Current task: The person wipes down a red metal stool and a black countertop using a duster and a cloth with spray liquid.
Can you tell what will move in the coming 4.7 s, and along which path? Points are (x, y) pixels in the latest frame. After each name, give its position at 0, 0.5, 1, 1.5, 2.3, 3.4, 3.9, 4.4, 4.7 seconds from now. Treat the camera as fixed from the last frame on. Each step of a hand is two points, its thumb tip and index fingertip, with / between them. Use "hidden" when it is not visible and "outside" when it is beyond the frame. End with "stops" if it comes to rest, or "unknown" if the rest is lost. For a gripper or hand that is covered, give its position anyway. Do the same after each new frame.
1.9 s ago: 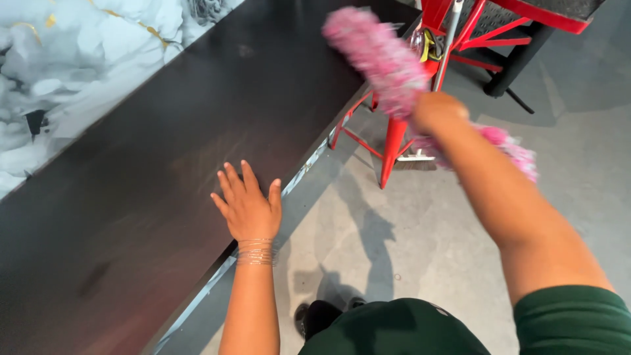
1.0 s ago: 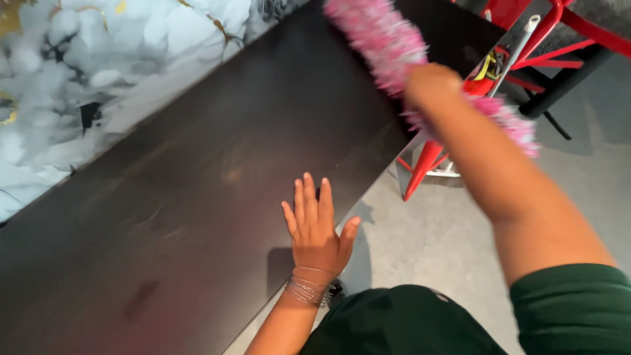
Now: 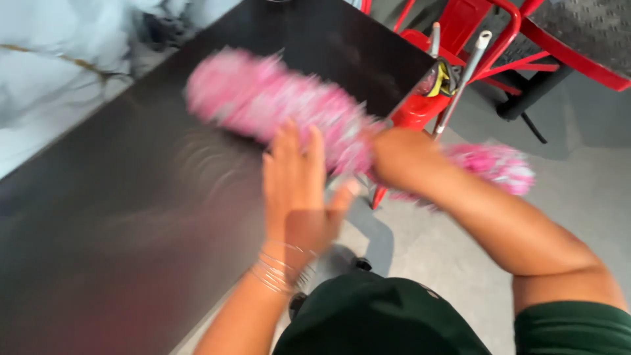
pink fluffy duster: (345, 133) (462, 69) (461, 70) (318, 47) (318, 72) (453, 82) (519, 109) (498, 81) (424, 63)
clear plastic cup: hidden outside outside outside outside (242, 5) (246, 5) (250, 6) (253, 7)
left hand: (348, 183)/(306, 130) (303, 36)/(263, 5) outside outside outside (260, 3)/(241, 1) unknown
right hand: (384, 164)/(376, 145) (459, 124)/(465, 109) (476, 142)/(478, 136) (351, 117)/(339, 110) (352, 93)/(351, 89) (448, 143)/(456, 143) (487, 167)/(490, 160) (470, 162)/(467, 158) (396, 118)/(398, 119)

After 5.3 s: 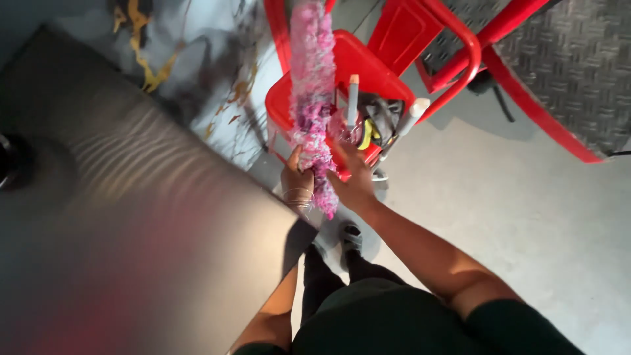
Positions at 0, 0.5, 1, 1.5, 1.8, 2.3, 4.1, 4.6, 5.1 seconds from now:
pink fluffy duster: (314, 108) (316, 95) (291, 105) stops
clear plastic cup: (8, 161) (8, 161) (8, 161) (8, 161) (8, 161) (8, 161) (367, 73) (380, 75) (374, 81)
pink spray bottle: (349, 118) (353, 110) (421, 178) (486, 346) (266, 305) (115, 299) (131, 351) stops
gray and yellow cloth: (378, 120) (378, 120) (381, 144) (355, 281) outside outside hidden hidden hidden
left hand: (307, 167)/(300, 144) (321, 156)/(306, 136) (378, 166)/(360, 133) (360, 319)/(348, 303) outside outside unknown
right hand: (327, 165)/(341, 139) (332, 129)/(348, 113) (419, 197)/(412, 151) outside/(440, 351) outside outside (360, 93)/(372, 92) (369, 94)/(382, 92) (332, 112)/(355, 83)

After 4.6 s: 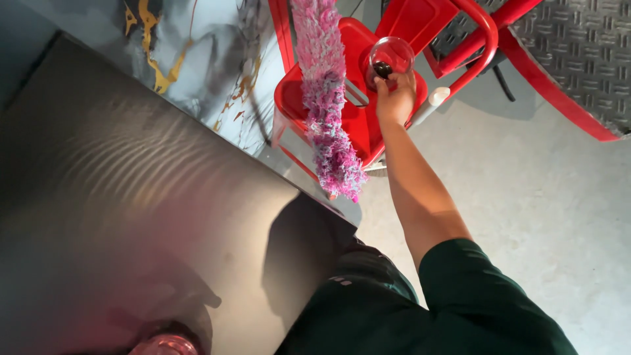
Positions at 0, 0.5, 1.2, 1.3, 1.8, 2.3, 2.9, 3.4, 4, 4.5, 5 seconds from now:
pink spray bottle: (166, 346) (166, 346) (196, 217) (203, 209) (288, 251) (316, 246) (361, 178) (418, 205) (387, 187) (316, 167) (345, 161)
gray and yellow cloth: hidden hidden outside outside outside outside outside outside (257, 242) (33, 245) (208, 138)
right hand: (379, 83)/(391, 79) (351, 104)/(373, 73) outside outside outside outside (268, 332)/(251, 311) (349, 337)/(337, 299) (371, 301)/(354, 245) (273, 276)/(248, 221) (316, 249)/(300, 187)

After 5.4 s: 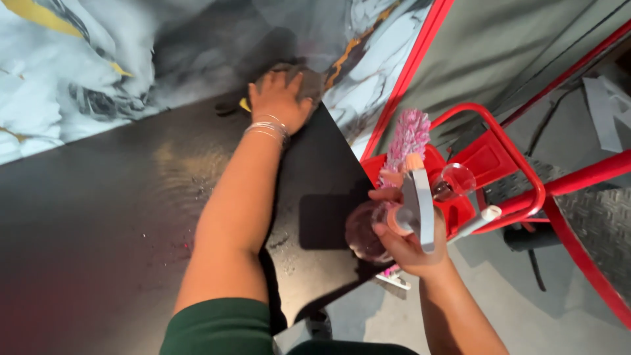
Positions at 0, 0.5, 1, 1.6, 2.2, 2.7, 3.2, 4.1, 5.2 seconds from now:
pink spray bottle: (389, 222) (387, 221) (376, 219) (334, 184) (358, 170) (372, 180) (386, 192) (348, 192) (340, 183)
gray and yellow cloth: (283, 91) (275, 212) (291, 126) (256, 247) (228, 177) (345, 266) (347, 258) (84, 164) (83, 247)
left hand: (308, 104)/(297, 75) (298, 236)/(295, 194) (317, 144)/(308, 111) (290, 278)/(284, 230) (270, 193)/(251, 155) (365, 307)/(371, 258) (371, 282)/(374, 232) (137, 163)/(107, 138) (153, 250)/(119, 217)
right hand: (378, 227)/(387, 203) (374, 223)/(382, 182) (362, 219)/(370, 189) (322, 185)/(327, 146) (349, 169)/(363, 138) (362, 177)/(375, 161) (379, 189)/(386, 150) (342, 191)/(349, 176) (335, 181)/(344, 163)

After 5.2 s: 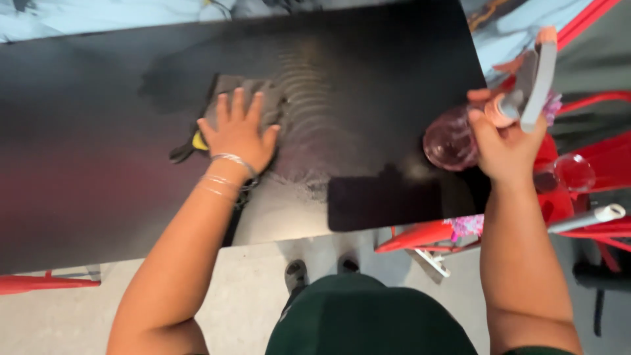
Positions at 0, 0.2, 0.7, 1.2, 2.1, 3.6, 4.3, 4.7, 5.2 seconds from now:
pink spray bottle: (480, 118) (471, 115) (348, 121) (220, 153) (145, 181) (206, 200) (248, 192) (342, 186) (334, 184)
gray and yellow cloth: (240, 108) (357, 172) (300, 170) (300, 170) (415, 172) (429, 220) (369, 224) (488, 185) (470, 106)
left hand: (281, 134)/(263, 96) (371, 206)/(373, 161) (315, 170)/(281, 92) (243, 159)/(209, 107) (155, 180)/(126, 139) (212, 204)/(188, 141) (259, 191)/(228, 132) (351, 190)/(317, 125) (344, 192)/(329, 161)
right hand: (476, 114)/(494, 97) (464, 106)/(482, 86) (331, 118)/(349, 90) (241, 147)/(246, 84) (374, 156)/(411, 122) (396, 227)/(417, 204) (347, 222)/(365, 192) (484, 170)/(503, 144) (464, 90)/(471, 68)

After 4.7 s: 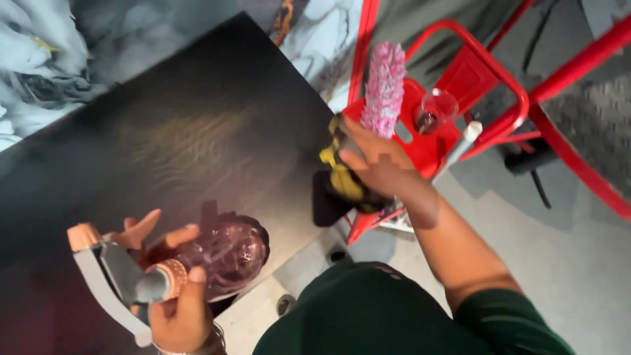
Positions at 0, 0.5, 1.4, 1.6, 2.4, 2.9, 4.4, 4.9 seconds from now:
pink spray bottle: (187, 271) (213, 251) (212, 231) (214, 232) (179, 243) outside outside outside
gray and yellow cloth: (357, 170) (308, 106) (344, 150) (280, 85) (276, 100) (113, 139) (113, 178) (16, 298)
left hand: (202, 268)/(121, 232) (226, 254)/(199, 230) (229, 229)/(183, 205) (230, 224)/(188, 199) (202, 239)/(140, 207) outside outside outside
right hand: (346, 159)/(349, 127) (296, 95)/(292, 71) (337, 145)/(328, 110) (267, 72)/(269, 46) (256, 108)/(254, 66) (78, 142)/(112, 97) (88, 182)/(98, 140) (13, 312)/outside

